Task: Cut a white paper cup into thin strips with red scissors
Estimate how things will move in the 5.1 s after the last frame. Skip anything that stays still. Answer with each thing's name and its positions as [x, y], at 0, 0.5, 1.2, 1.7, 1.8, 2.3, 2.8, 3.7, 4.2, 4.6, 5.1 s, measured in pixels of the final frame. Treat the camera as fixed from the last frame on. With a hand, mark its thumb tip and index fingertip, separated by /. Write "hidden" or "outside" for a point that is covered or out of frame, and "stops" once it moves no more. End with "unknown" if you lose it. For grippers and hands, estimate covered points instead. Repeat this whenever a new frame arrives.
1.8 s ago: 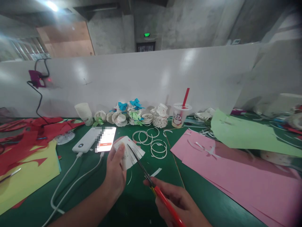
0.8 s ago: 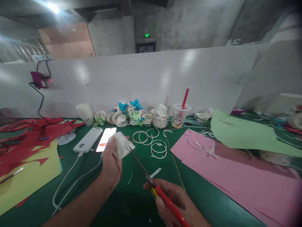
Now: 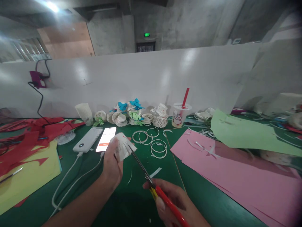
white paper cup cut into strips: [124, 146] [124, 146] [123, 146] [128, 149] [129, 151] [130, 153] [130, 152] [124, 146] [125, 147] stops
red-handled scissors: [153, 186] [153, 185] [153, 185] [154, 183] [154, 183] [154, 182] [153, 181] [148, 190] [153, 181] [151, 185] [150, 187]
left hand: [116, 138]/[123, 134] [116, 138]/[123, 134] [117, 138]/[122, 135] [122, 141]/[124, 135] [123, 143]/[125, 136] [124, 144]/[126, 138] [124, 144]/[126, 137] [117, 137]/[122, 136] [119, 137]/[124, 136] [119, 138]/[123, 136] [120, 140]/[121, 134]
right hand: [154, 191]/[144, 188] [154, 193]/[144, 187] [152, 193]/[143, 186] [154, 192]/[144, 184] [154, 192]/[144, 184] [155, 188]/[144, 183] [154, 190]/[144, 179] [148, 203]/[141, 190] [155, 191]/[145, 187] [152, 193]/[143, 189] [149, 197]/[142, 187]

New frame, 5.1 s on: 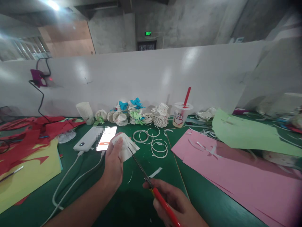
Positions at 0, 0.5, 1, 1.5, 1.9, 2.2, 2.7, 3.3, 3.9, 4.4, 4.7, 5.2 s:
white paper cup cut into strips: [126, 147] [126, 146] [127, 147] [127, 147] [127, 147] [129, 149] [129, 148] [132, 151] [131, 151] [130, 150] [131, 150] [128, 147]
left hand: [121, 139]/[122, 134] [119, 139]/[122, 134] [121, 138]/[123, 133] [121, 139]/[124, 134] [122, 139]/[125, 135] [125, 141]/[125, 135] [125, 141]/[126, 137] [127, 144]/[127, 136] [126, 142]/[128, 138] [127, 142]/[128, 138] [126, 142]/[128, 137] [123, 139]/[126, 137]

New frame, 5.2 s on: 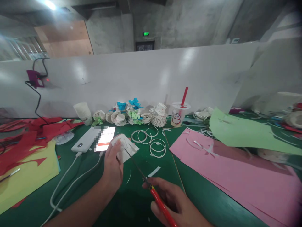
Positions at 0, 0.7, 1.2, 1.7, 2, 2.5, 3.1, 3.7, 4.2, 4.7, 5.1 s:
right hand: [147, 201]/[143, 188] [148, 200]/[142, 184] [148, 197]/[142, 188] [148, 201]/[143, 188] [147, 201]/[144, 185] [147, 197]/[142, 188] [149, 196]/[142, 188] [147, 196]/[141, 187] [149, 195]/[142, 185] [152, 191]/[143, 183] [150, 194]/[143, 188]

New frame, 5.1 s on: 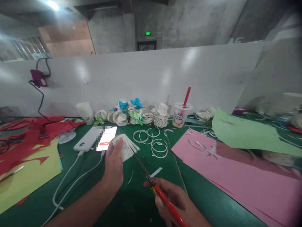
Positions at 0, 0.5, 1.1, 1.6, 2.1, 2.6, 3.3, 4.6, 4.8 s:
white paper cup cut into strips: [126, 148] [126, 148] [131, 151] [135, 154] [134, 154] [127, 148] stops
left hand: [123, 139]/[124, 135] [123, 140]/[122, 136] [129, 144]/[127, 138] [133, 146]/[131, 140] [132, 146]/[130, 140] [125, 138]/[128, 137] [122, 140]/[125, 135] stops
right hand: [153, 195]/[145, 188] [152, 196]/[145, 189] [154, 193]/[145, 185] [157, 190]/[146, 183] [155, 188]/[146, 184] [152, 195]/[145, 186] [152, 201]/[145, 185] [149, 196]/[143, 184] [149, 194]/[143, 183]

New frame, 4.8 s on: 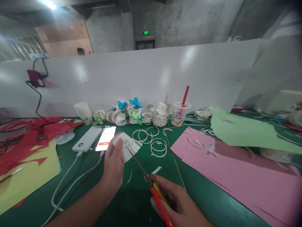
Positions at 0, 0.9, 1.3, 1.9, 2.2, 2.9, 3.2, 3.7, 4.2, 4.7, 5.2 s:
left hand: [121, 139]/[122, 135] [125, 142]/[125, 137] [125, 142]/[125, 137] [122, 140]/[125, 136] [116, 138]/[124, 136] [119, 138]/[123, 135] [120, 139]/[125, 135] [120, 139]/[125, 136] [125, 141]/[126, 136] stops
right hand: [147, 194]/[142, 183] [148, 196]/[142, 185] [148, 194]/[141, 188] [152, 195]/[145, 187] [149, 201]/[143, 189] [148, 198]/[143, 189] [148, 199]/[143, 189] [148, 193]/[141, 189] [150, 195]/[143, 186] [149, 196]/[143, 184] [149, 195]/[143, 191]

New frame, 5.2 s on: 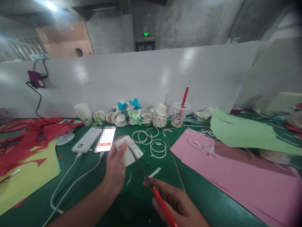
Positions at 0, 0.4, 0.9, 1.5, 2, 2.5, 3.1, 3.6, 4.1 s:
white paper cup cut into strips: [129, 150] [130, 152] [130, 152] [124, 148] [124, 147] [123, 147] [124, 148] [129, 152] [132, 153]
left hand: [125, 143]/[127, 138] [126, 144]/[126, 138] [125, 143]/[127, 137] [119, 139]/[123, 136] [118, 139]/[123, 136] [119, 139]/[121, 136] [120, 139]/[124, 136] [126, 144]/[125, 137] [128, 145]/[127, 139]
right hand: [149, 196]/[142, 192] [149, 194]/[143, 188] [148, 195]/[143, 189] [151, 193]/[141, 191] [151, 191]/[142, 189] [151, 191]/[142, 190] [151, 192]/[141, 189] [153, 189]/[143, 187] [155, 185]/[144, 182]

